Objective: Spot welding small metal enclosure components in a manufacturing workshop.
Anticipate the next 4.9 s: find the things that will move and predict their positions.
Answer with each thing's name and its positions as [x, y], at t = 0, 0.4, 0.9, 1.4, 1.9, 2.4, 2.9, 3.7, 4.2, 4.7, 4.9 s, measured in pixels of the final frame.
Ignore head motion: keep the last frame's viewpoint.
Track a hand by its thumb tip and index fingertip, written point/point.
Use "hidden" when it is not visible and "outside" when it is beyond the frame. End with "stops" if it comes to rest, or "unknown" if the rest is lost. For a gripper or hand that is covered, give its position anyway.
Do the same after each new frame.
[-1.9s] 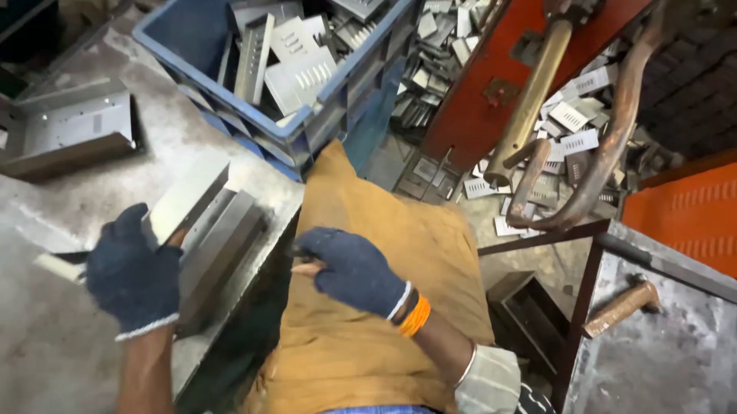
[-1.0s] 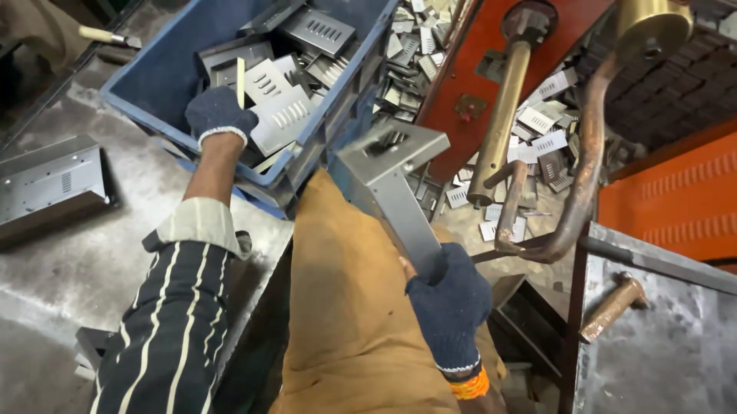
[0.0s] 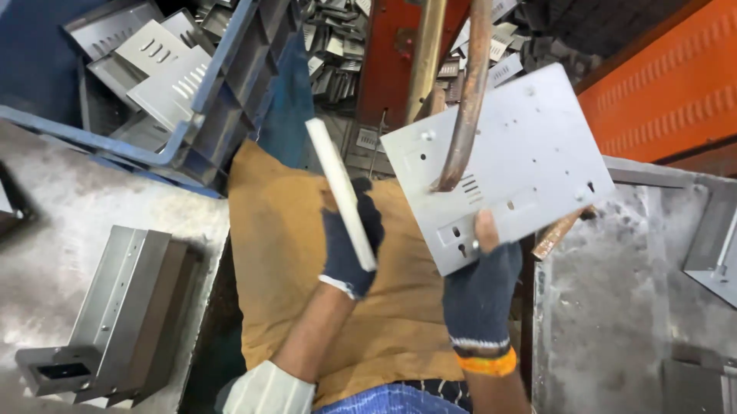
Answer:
bent sheet-metal enclosure chassis: [497, 167] [498, 169] [501, 169] [504, 126] [504, 118] [513, 116] [509, 150] [527, 141] [526, 118] [522, 126] [498, 117]
louvered metal end panel: [341, 193] [399, 208] [404, 208] [400, 144] [405, 133] [404, 143] [457, 235] [467, 232] [488, 216] [492, 228] [469, 222]
left hand: [324, 195]/[367, 189] [378, 190]/[403, 201] [422, 233]/[384, 174] [434, 179]/[386, 118] [434, 164]/[396, 111] [409, 168]/[401, 138] [413, 185]/[428, 152] [420, 192]/[436, 167] [468, 214]/[446, 148] [449, 217]/[424, 160] [420, 219]/[405, 165]
right hand: [478, 225]/[491, 200] [479, 233]/[494, 203] [476, 240]/[500, 214] [488, 176]/[492, 152] [485, 167]/[495, 145] [491, 175]/[502, 145] [548, 192]/[532, 167] [545, 178]/[551, 149] [567, 150]/[554, 121] [558, 164]/[547, 132] [541, 167]/[531, 132]

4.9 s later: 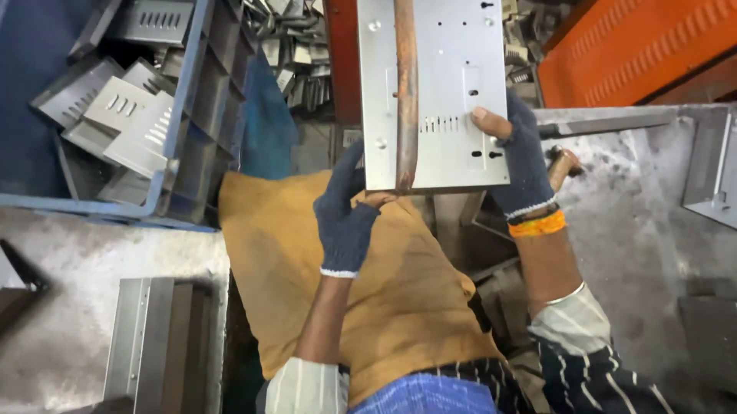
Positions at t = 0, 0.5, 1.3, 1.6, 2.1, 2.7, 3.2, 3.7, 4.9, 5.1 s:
bent sheet-metal enclosure chassis: [435, 83] [389, 87] [448, 147] [459, 171] [487, 148] [493, 149] [421, 230] [338, 162] [358, 142] [353, 154]
louvered metal end panel: [435, 191] [387, 197] [375, 192] [380, 161] [382, 155] [390, 155] [412, 240] [434, 174] [447, 164] [444, 163]
left hand: [387, 198]/[361, 149] [329, 192]/[318, 161] [387, 179]/[342, 168] [396, 162]/[371, 113] [397, 188]/[368, 106] [396, 163]/[378, 99] [328, 223]/[336, 225] [391, 149]/[353, 158] [391, 139]/[379, 133] [391, 138]/[375, 139]
right hand: [483, 122]/[472, 91] [432, 119]/[432, 82] [462, 174]/[494, 149] [430, 127]/[448, 153] [434, 140]/[463, 157] [441, 131]/[461, 146] [483, 221]/[482, 207] [417, 197]/[437, 130] [458, 154]/[445, 123] [447, 169]/[449, 123]

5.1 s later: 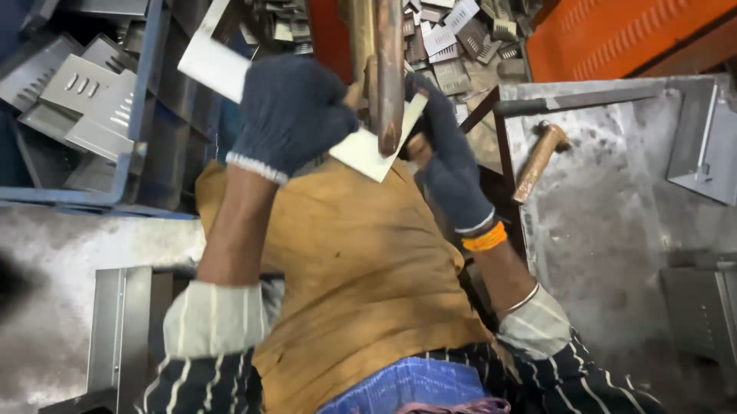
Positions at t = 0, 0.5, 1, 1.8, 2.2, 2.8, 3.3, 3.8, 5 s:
bent sheet-metal enclosure chassis: [294, 109] [451, 225] [658, 178] [613, 199] stops
louvered metal end panel: [408, 124] [551, 225] [584, 190] [569, 207] stops
bent sheet-metal enclosure chassis: [117, 339] [117, 339] [117, 339] [117, 339] [43, 371] [224, 145] [158, 128] [563, 62] [418, 107]
louvered metal end panel: [106, 115] [106, 115] [106, 115] [106, 115] [106, 115] [120, 106] [10, 54] [198, 168] [354, 166]
left hand: [359, 102]/[342, 104] [516, 219]/[478, 239] [559, 223]/[558, 216] [221, 234]/[206, 204] [119, 328]/[79, 331] [102, 109]/[46, 74] [34, 76]/[13, 100] [173, 177]/[225, 123] [350, 174]/[346, 150]
right hand: [419, 134]/[423, 85] [574, 175]/[531, 192] [574, 186]/[599, 177] [332, 207]/[321, 203] [223, 295]/[177, 277] [317, 200]/[341, 188] [293, 204]/[315, 184] [502, 143]/[519, 112] [437, 174]/[452, 144]

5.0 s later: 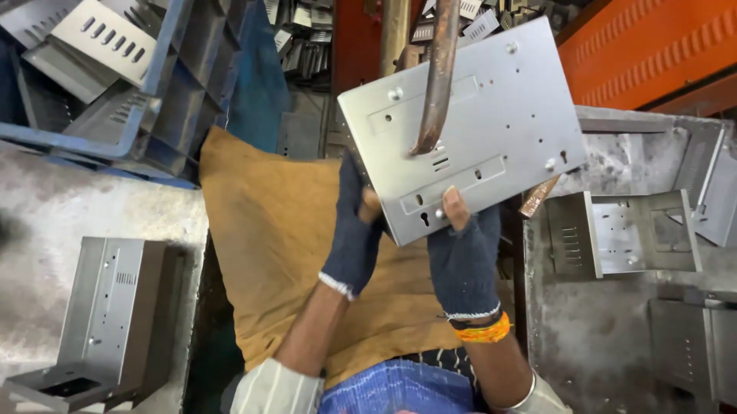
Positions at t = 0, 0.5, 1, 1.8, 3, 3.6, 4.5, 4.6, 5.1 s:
bent sheet-metal enclosure chassis: [463, 129] [464, 76] [476, 70] [474, 106] [481, 82] [453, 63] [403, 69] [380, 63] [438, 141]
louvered metal end panel: [363, 173] [358, 97] [366, 95] [415, 196] [442, 184] [464, 177] [382, 185] [357, 180] [360, 176]
left hand: [361, 182]/[356, 154] [401, 149]/[345, 81] [402, 140]/[345, 74] [353, 139]/[367, 96] [374, 156]/[381, 136] [405, 174]/[388, 126] [319, 175]/[314, 149] [295, 161]/[293, 144] [376, 173]/[327, 162]
right hand: [454, 195]/[470, 165] [459, 130]/[464, 103] [462, 124]/[467, 101] [515, 145]/[498, 116] [517, 111]/[511, 88] [503, 77]/[490, 53] [447, 97]/[440, 68] [437, 98]/[434, 64] [456, 176]/[490, 150]

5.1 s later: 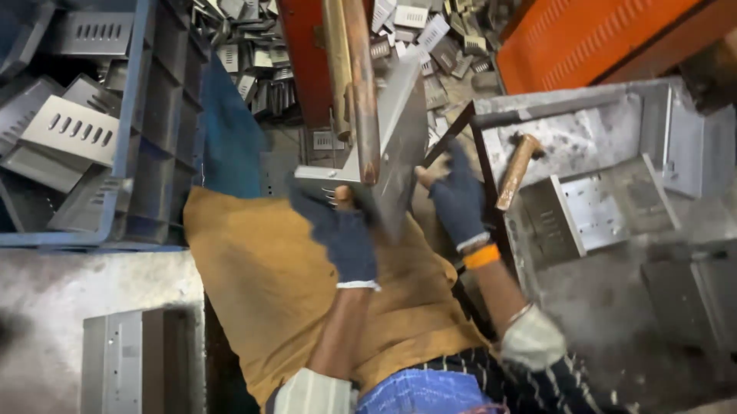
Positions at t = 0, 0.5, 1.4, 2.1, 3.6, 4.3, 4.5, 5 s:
bent sheet-metal enclosure chassis: [391, 144] [423, 137] [435, 140] [274, 174] [439, 235] [611, 184] [583, 194] [583, 194]
louvered metal end panel: [328, 190] [334, 150] [335, 159] [387, 166] [520, 218] [584, 140] [580, 146] [580, 146]
bent sheet-metal enclosure chassis: [121, 365] [121, 365] [121, 365] [121, 365] [121, 365] [121, 365] [121, 365] [101, 394]
left hand: [341, 184]/[296, 183] [354, 176]/[313, 103] [310, 157]/[328, 128] [346, 143]/[315, 155] [481, 221]/[463, 237] [499, 231]/[488, 230] [390, 216]/[405, 195] [154, 377]/[136, 380]
right hand: [419, 173]/[446, 144] [381, 126]/[398, 142] [380, 133]/[401, 146] [382, 202]/[393, 133] [528, 161]/[504, 187] [604, 203]/[609, 215] [448, 188]/[458, 197] [215, 326]/[213, 316]

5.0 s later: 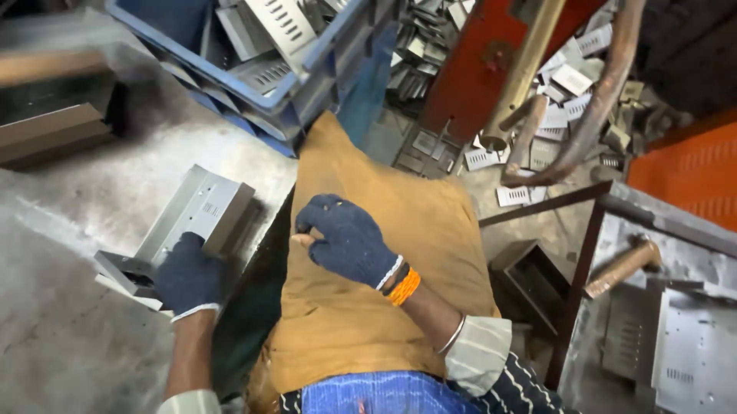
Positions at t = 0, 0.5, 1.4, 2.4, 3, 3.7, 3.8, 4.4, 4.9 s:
bent sheet-metal enclosure chassis: [184, 236] [275, 79] [558, 23] [624, 183] [650, 161] [660, 115] [662, 116] [663, 127] [687, 160]
louvered metal end panel: [282, 21] [282, 21] [268, 73] [474, 213] [500, 185] [510, 121] [510, 121] [494, 136] [532, 237]
left hand: [212, 251]/[199, 244] [168, 130]/[132, 113] [272, 85]/[292, 75] [455, 188]/[470, 215] [518, 236]/[482, 154] [529, 174]/[490, 108] [526, 174]/[489, 109] [488, 169]/[480, 131] [486, 179]/[502, 154]
right hand: [298, 239]/[302, 230] [337, 190]/[353, 165] [478, 180]/[513, 165] [557, 249]/[572, 226] [574, 231]/[580, 212] [578, 173]/[581, 156] [578, 170]/[579, 153] [562, 184]/[601, 159] [643, 228]/[626, 202]

